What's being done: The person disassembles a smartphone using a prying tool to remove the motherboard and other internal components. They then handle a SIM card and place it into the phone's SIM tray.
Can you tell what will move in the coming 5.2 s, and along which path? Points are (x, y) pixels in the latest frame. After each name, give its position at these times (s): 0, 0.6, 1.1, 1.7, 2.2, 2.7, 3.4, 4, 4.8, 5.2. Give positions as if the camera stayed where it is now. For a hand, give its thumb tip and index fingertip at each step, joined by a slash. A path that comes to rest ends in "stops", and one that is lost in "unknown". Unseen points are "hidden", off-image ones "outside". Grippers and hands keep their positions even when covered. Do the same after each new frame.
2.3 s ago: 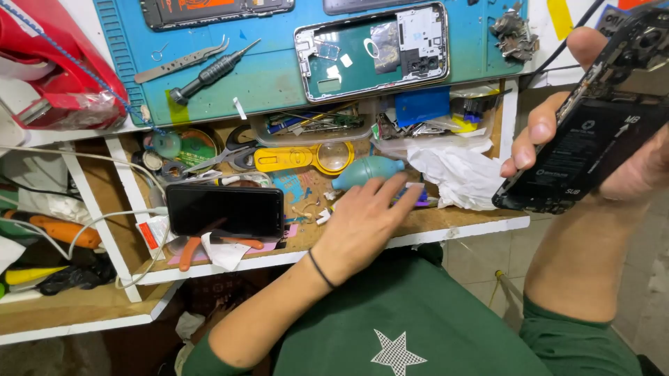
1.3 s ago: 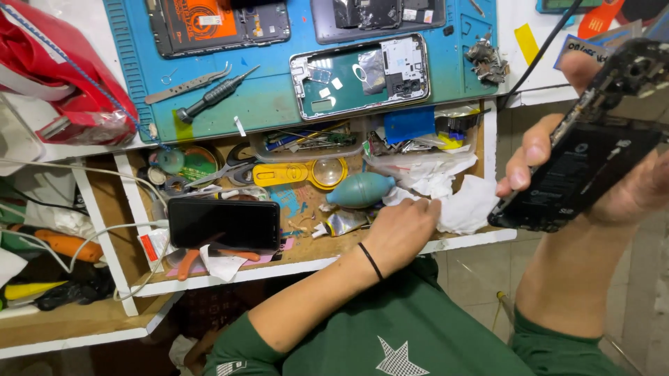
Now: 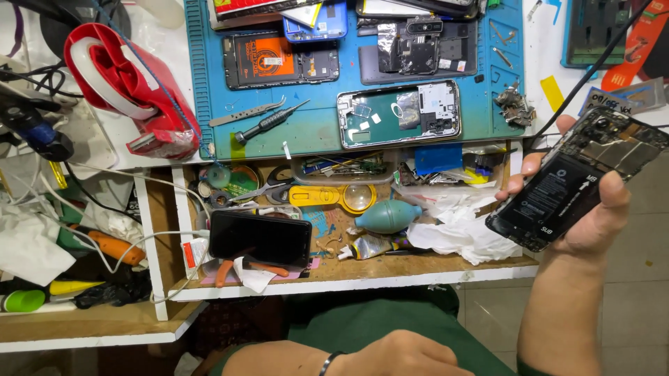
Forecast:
opened smartphone with exposed battery: (573, 180) (530, 149) (468, 130) (474, 131) (504, 99) (486, 105) (459, 116) (408, 123) (386, 144) (385, 145)
black-handled prying tool: hidden hidden hidden hidden hidden hidden hidden (243, 124) (303, 95) (290, 91)
right hand: (610, 178)/(562, 121) (567, 143)/(507, 94) (492, 113)/(448, 79) (502, 122)/(455, 81) (556, 74)/(495, 60) (534, 82)/(469, 61) (491, 97)/(428, 69) (475, 81)/(370, 108) (432, 101)/(352, 122) (428, 103)/(354, 118)

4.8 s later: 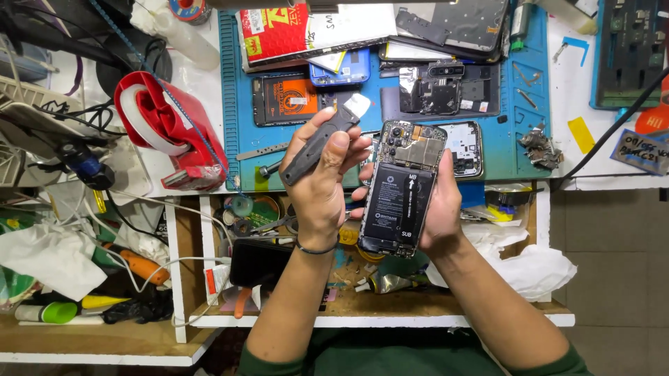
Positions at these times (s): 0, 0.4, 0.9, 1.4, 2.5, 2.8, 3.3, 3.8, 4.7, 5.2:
black-handled prying tool: (322, 141) (310, 140) (333, 196) (352, 205) (355, 212) (345, 203) (337, 194) (332, 194) (339, 196) (350, 196)
left hand: (341, 134)/(329, 112) (329, 127)/(333, 123) (356, 183)/(349, 159) (373, 180)/(373, 172) (370, 182)/(371, 179) (363, 177)/(359, 177) (354, 173)/(350, 165) (349, 172)/(349, 163) (361, 173)/(354, 157) (374, 168)/(373, 152)
right hand: (450, 147)/(369, 165) (445, 149)/(371, 162) (461, 154)/(375, 139) (442, 162)/(390, 137) (442, 172)/(393, 144) (439, 165)/(387, 140) (436, 159)/(380, 141) (433, 162)/(367, 163) (441, 163)/(367, 155) (438, 161)/(367, 152)

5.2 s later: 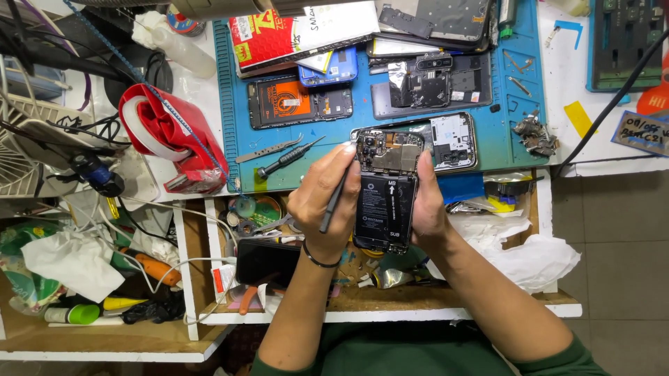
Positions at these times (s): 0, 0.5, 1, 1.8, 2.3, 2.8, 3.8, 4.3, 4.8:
black-handled prying tool: (336, 192) (331, 198) (333, 203) (313, 176) (310, 167) (311, 166) (310, 167) (317, 155) (319, 154)
left hand: (358, 164)/(356, 148) (351, 164)/(350, 151) (353, 167)/(354, 157) (343, 159)/(342, 144) (326, 154)/(330, 139) (325, 160)/(328, 144) (328, 160)/(331, 143) (332, 146)/(335, 132) (337, 142)/(341, 132)
right hand: (424, 154)/(355, 149) (419, 160)/(369, 149) (423, 159)/(365, 156) (427, 147)/(355, 175) (430, 141)/(352, 193) (431, 141)/(362, 187) (434, 140)/(360, 194) (428, 136)/(358, 178) (426, 133)/(361, 172)

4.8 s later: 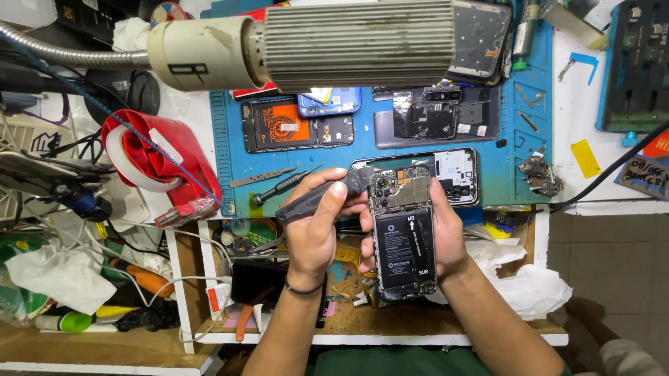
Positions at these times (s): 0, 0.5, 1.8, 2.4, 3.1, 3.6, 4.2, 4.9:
black-handled prying tool: (322, 196) (321, 196) (332, 229) (332, 229) (325, 228) (319, 220) (317, 217) (312, 226)
left hand: (341, 186)/(346, 172) (332, 188)/(337, 175) (358, 211)/(358, 199) (352, 210)/(353, 198) (360, 214)/(359, 204) (335, 202)/(337, 193) (334, 208)/(337, 197) (327, 214)/(331, 203)
right hand: (434, 177)/(365, 216) (430, 174)/(360, 221) (443, 182)/(364, 206) (442, 189)/(363, 201) (437, 195)/(364, 220) (436, 187)/(363, 216) (433, 178)/(361, 236) (441, 181)/(364, 231)

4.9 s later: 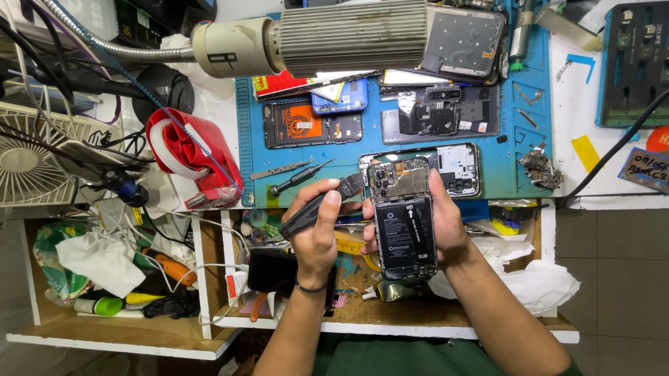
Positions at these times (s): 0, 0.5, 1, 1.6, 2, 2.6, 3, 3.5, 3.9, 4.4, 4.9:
opened smartphone with exposed battery: (402, 218) (403, 217) (401, 229) (400, 233) stops
black-handled prying tool: (320, 207) (298, 220) (326, 227) (331, 223) (335, 225) (336, 226) (339, 227) (336, 219) stops
left hand: (333, 196)/(338, 187) (303, 202)/(319, 199) (363, 215)/(363, 191) (348, 220)/(364, 189) (347, 208)/(367, 189) (348, 202)/(367, 187) (352, 200)/(368, 188) (350, 207)/(366, 185) (332, 214)/(361, 186) (331, 218)/(356, 190) (335, 216)/(356, 186)
right hand: (437, 166)/(365, 210) (438, 170)/(365, 210) (427, 181)/(360, 217) (424, 184)/(359, 209) (427, 179)/(361, 203) (428, 179)/(359, 204) (428, 180)/(361, 198) (421, 187)/(358, 205) (418, 190)/(356, 215) stops

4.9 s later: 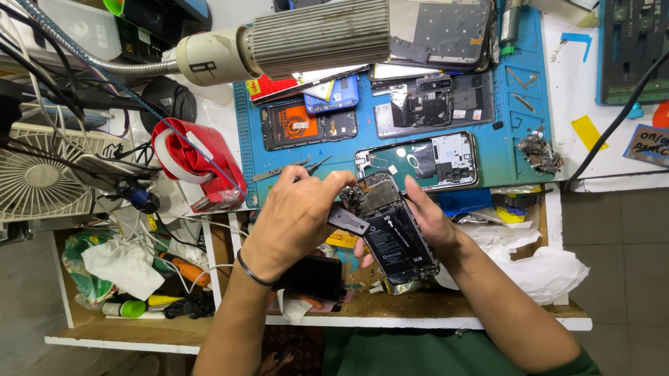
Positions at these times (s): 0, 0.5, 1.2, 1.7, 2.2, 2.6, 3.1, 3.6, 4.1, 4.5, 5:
black-handled prying tool: (330, 213) (324, 224) (337, 216) (343, 217) (358, 214) (378, 217) (380, 218) (378, 224) (378, 224) (340, 207) (284, 216)
left hand: (331, 213)/(348, 182) (342, 207)/(358, 187) (331, 209)/(340, 207) (334, 189)/(369, 198) (353, 196)/(340, 213) (365, 184)/(352, 207) (371, 220)/(354, 209) (360, 196)/(349, 212) (361, 198)/(348, 214) (356, 193)/(343, 187) (298, 198)/(317, 193)
right hand: (407, 181)/(350, 212) (412, 174)/(349, 206) (407, 183)/(349, 220) (413, 174)/(350, 219) (410, 175)/(347, 215) (412, 174)/(346, 217) (408, 174)/(344, 220) (411, 173)/(348, 227) (410, 174)/(347, 226) (420, 165)/(355, 205) (420, 165)/(353, 212)

